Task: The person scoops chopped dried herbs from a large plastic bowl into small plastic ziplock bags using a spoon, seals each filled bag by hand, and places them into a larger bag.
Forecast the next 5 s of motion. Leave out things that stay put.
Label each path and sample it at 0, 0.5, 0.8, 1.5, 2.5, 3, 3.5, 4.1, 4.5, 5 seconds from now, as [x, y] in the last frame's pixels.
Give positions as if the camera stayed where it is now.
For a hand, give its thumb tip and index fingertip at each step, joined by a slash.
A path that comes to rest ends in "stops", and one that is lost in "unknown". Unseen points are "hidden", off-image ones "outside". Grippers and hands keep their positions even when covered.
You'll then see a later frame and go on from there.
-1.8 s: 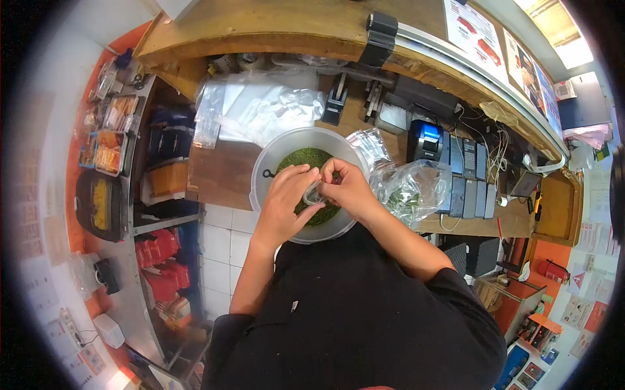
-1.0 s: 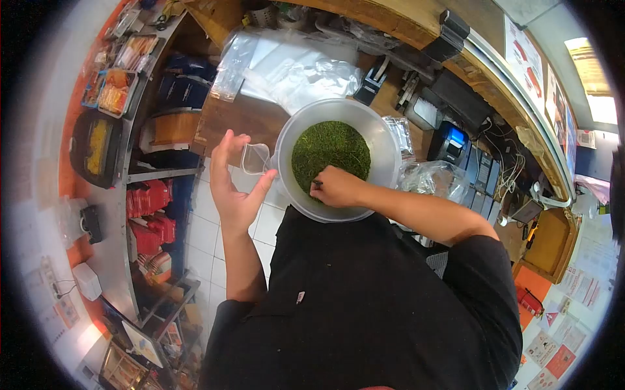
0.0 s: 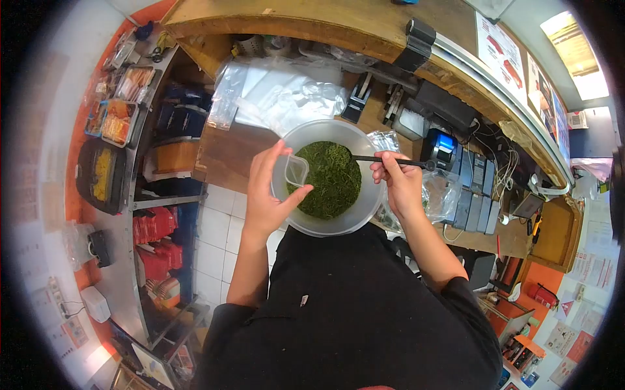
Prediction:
black long-handled spoon: [381, 159] [369, 169] [364, 176] [293, 163] [293, 163] [293, 163] [293, 163] [327, 177] [319, 175] [299, 168]
small clear ziplock bag: [296, 172] [319, 163] [310, 161] [333, 183] [339, 191] [337, 194] [391, 199] hidden hidden hidden
left hand: [309, 186]/[282, 139] [332, 172]/[298, 128] [321, 169]/[288, 137] [316, 177]/[310, 158] [329, 178]/[322, 160] [334, 187]/[327, 162] [332, 177]/[329, 153] [326, 160]/[326, 180] [319, 160]/[323, 178] [397, 161]/[394, 158]
right hand: [386, 154]/[376, 156] [376, 175]/[367, 165] [364, 191]/[361, 173] [349, 169]/[348, 166] [347, 182]/[346, 178] [342, 183]/[342, 181] [403, 189]/[401, 187] [370, 148]/[377, 144] [373, 149]/[376, 150] [411, 155]/[409, 158]

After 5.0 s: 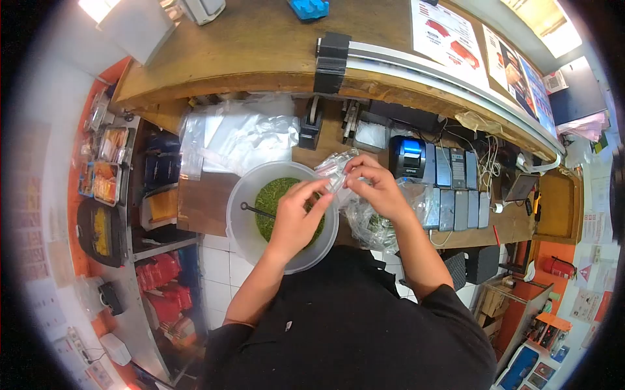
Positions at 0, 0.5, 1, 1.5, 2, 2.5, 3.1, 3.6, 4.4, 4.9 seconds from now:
black long-handled spoon: [262, 213] [262, 213] [262, 213] [262, 213] [262, 210] [276, 233] [317, 196] [318, 202] [311, 232] [307, 247]
small clear ziplock bag: [337, 182] [300, 182] [294, 206] [278, 224] [203, 237] [197, 239] [217, 230] [253, 215] [266, 216] [276, 230]
left hand: [329, 196]/[329, 192] [306, 208]/[301, 205] [297, 228]/[292, 231] [284, 238]/[275, 211] [226, 248]/[176, 222] [216, 246]/[174, 227] [237, 240]/[199, 213] [271, 223]/[235, 192] [268, 226]/[252, 206] [260, 227]/[253, 210]
right hand: [349, 184]/[349, 186] [313, 205]/[312, 198] [294, 202]/[308, 193] [284, 217]/[291, 211] [269, 224]/[273, 214] [265, 241]/[267, 241] [302, 197]/[300, 200] [302, 209]/[295, 203] [280, 218]/[279, 209] [285, 218]/[284, 215]

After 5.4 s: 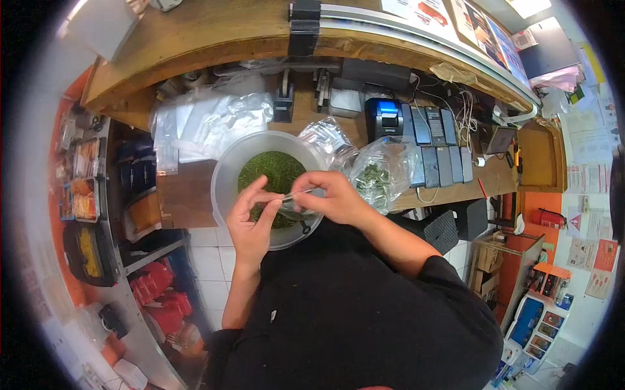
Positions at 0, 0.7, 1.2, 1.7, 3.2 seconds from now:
small clear ziplock bag: hidden hidden hidden [321, 140] [289, 162]
left hand: [275, 204]/[265, 180] [259, 181]/[249, 162] [254, 181]/[244, 165] [304, 160]/[301, 138] [293, 187]/[287, 195]
right hand: [298, 198]/[296, 196] [320, 138]/[326, 135] [321, 140]/[322, 140] [336, 136]/[334, 138] [285, 161]/[300, 153]

